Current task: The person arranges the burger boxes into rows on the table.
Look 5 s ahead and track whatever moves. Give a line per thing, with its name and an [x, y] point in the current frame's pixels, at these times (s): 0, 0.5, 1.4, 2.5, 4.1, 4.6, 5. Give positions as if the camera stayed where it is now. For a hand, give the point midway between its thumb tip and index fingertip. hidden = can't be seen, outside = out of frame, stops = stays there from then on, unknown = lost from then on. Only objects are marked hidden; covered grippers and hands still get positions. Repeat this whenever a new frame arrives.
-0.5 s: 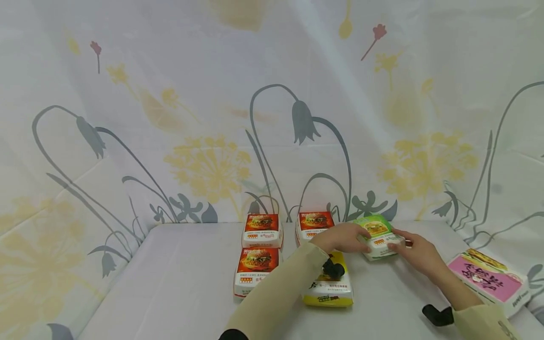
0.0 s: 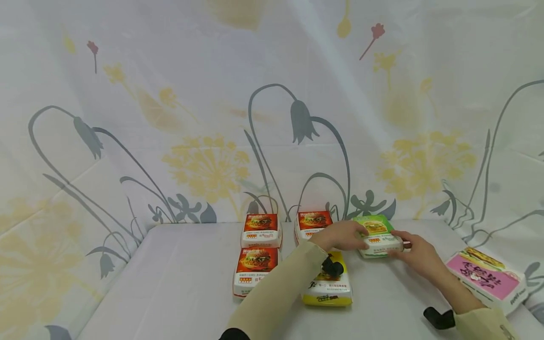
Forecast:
pink burger box: [484, 279] [484, 279] [484, 279] [484, 279] hidden hidden [461, 284]
right hand: [390, 242] [388, 239] [386, 234] [413, 236] unknown

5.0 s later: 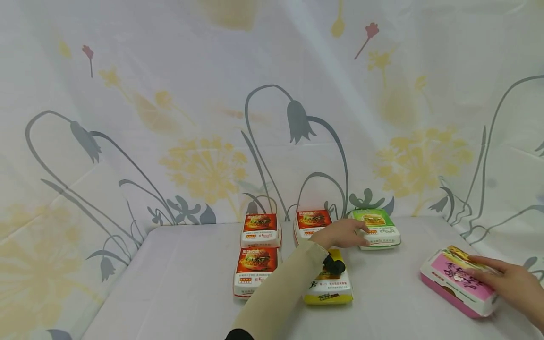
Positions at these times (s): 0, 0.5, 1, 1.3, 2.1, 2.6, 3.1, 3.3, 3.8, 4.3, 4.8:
pink burger box: [460, 280] [443, 281] [425, 281] [415, 281] [403, 281] stops
left hand: [371, 239] [371, 238] [371, 239] [371, 239] [388, 252] [395, 276] [392, 276] [391, 275] [394, 278] stops
right hand: [470, 262] [452, 262] [432, 261] [422, 261] [410, 261] [410, 262] [414, 267] [415, 269] [415, 268] [418, 265] [410, 252]

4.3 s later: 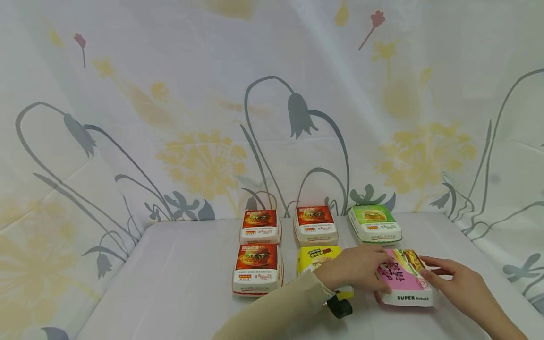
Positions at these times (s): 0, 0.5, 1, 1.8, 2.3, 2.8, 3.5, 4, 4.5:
right hand: [420, 262] [412, 249] [408, 257] [411, 267] [414, 270] [415, 276] stops

